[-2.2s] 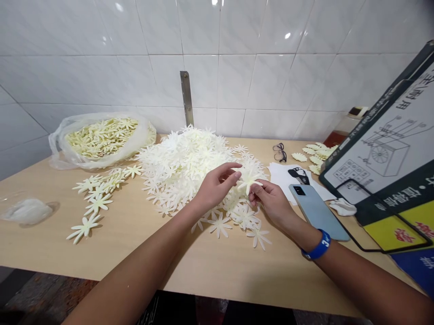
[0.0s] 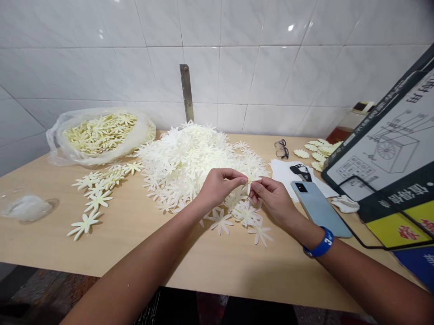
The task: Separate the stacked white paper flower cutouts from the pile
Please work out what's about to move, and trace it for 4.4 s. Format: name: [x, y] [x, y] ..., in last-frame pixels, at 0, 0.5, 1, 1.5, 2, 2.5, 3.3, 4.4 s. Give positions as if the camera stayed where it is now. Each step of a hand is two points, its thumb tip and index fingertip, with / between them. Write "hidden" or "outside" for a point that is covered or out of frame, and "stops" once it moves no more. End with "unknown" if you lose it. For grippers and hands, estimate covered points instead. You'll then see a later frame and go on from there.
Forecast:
thin stack of white paper flowers: [250, 182] [246, 191] [248, 181] [251, 180] [251, 186] [252, 176] [253, 185] [252, 183]
left hand: [248, 180]/[248, 182] [254, 187]/[242, 189] [231, 165]/[231, 162] [218, 158]/[219, 157] [252, 182]/[254, 177] [227, 162]/[226, 162] [249, 180]/[253, 176] [247, 176]/[252, 172]

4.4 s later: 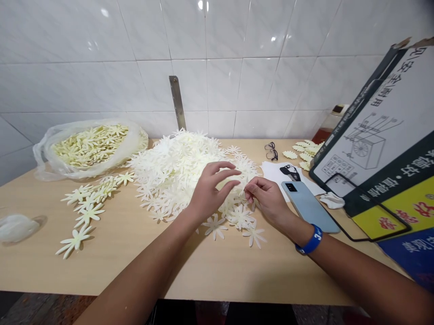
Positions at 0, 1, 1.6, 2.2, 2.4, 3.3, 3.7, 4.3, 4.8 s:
thick stack of white paper flowers: [75, 240] [75, 240] [75, 240] [75, 240] [75, 240] [208, 202] [246, 182] [243, 186] [237, 183]
left hand: [236, 180]/[241, 176] [219, 167]/[213, 162] [222, 170]/[220, 172] [235, 176]/[234, 175] [192, 183]/[194, 177] [220, 223]/[206, 184] [254, 193]/[254, 173] [247, 201]/[250, 177] [233, 176]/[233, 168]
right hand: [244, 184]/[248, 195] [246, 182]/[246, 190] [246, 182]/[247, 194] [247, 183]/[255, 196] [249, 180]/[268, 194] [246, 187]/[230, 191] [253, 177]/[247, 187] [247, 183]/[243, 189] [239, 194]/[233, 188]

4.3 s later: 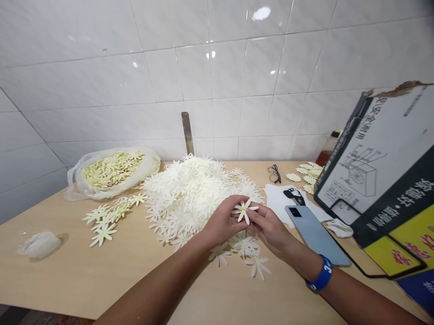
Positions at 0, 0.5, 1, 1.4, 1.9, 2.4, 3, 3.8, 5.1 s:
thick stack of white paper flowers: [243, 210] [238, 208] [244, 208] [233, 203] [238, 207] [242, 209] [243, 199] [246, 200] [237, 216]
left hand: [248, 226]/[250, 202] [234, 201]/[234, 193] [239, 209]/[243, 208] [229, 200]/[231, 197] [231, 202]/[237, 201] [240, 208]/[241, 210] [218, 193]/[216, 191] [230, 199]/[228, 201] [234, 205]/[239, 207]
right hand: [247, 208]/[244, 214] [239, 219]/[234, 212] [242, 211]/[240, 213] [245, 208]/[240, 206] [239, 213]/[239, 219] [241, 210]/[243, 219] [244, 207]/[244, 213] [248, 203]/[249, 213] [240, 217]/[236, 218]

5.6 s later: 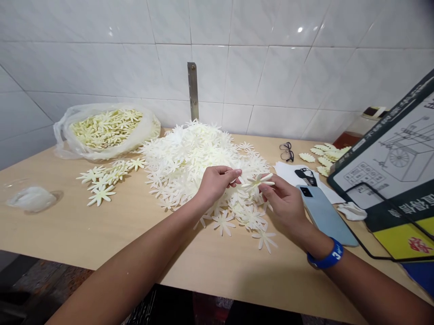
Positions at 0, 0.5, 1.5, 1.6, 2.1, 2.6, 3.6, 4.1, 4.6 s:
left hand: [243, 169]/[239, 181] [240, 168]/[233, 177] [247, 175]/[252, 170] [255, 185]/[257, 180] [236, 163]/[233, 166] [238, 164]/[233, 175] [232, 160]/[229, 165] [235, 168]/[233, 172] [242, 173]/[226, 185]

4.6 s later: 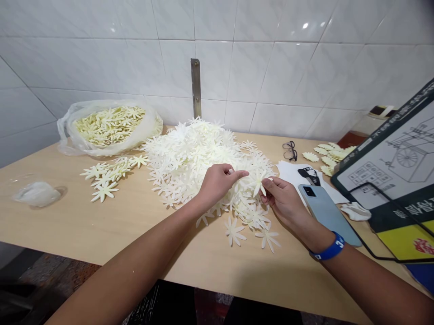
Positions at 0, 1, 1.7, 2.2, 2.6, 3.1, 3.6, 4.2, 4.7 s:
left hand: [245, 171]/[229, 183] [231, 156]/[229, 160] [239, 164]/[230, 177] [258, 184]/[262, 184] [255, 178]/[255, 182] [252, 181]/[250, 183] [256, 181]/[252, 184] [233, 157]/[231, 156] [257, 180]/[257, 185]
right hand: [261, 178]/[264, 192] [260, 180]/[260, 188] [262, 178]/[264, 190] [260, 180]/[262, 193] [257, 182]/[260, 194] [254, 185]/[259, 196] [254, 186]/[258, 196] [258, 182]/[262, 192] [255, 185]/[260, 195]

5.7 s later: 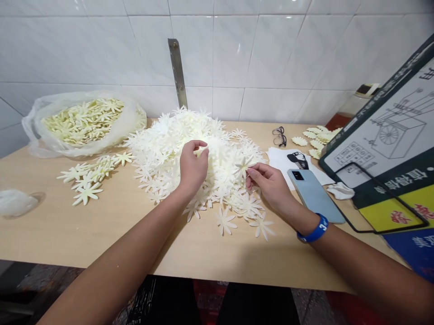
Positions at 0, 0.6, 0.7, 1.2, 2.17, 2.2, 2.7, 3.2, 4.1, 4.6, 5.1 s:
thick stack of white paper flowers: [243, 168] [243, 173] [242, 171] [244, 169] [248, 175] [248, 175] [245, 175] [244, 165] [245, 174] [246, 170] [242, 170]
left hand: [208, 148]/[209, 147] [241, 167]/[242, 171] [229, 157]/[230, 159] [236, 161]/[241, 161] [247, 177]/[250, 173] [247, 177]/[250, 174] [246, 173]/[246, 175] [225, 150]/[220, 150] [241, 166]/[245, 165] [231, 156]/[230, 161] [229, 159]/[224, 150]

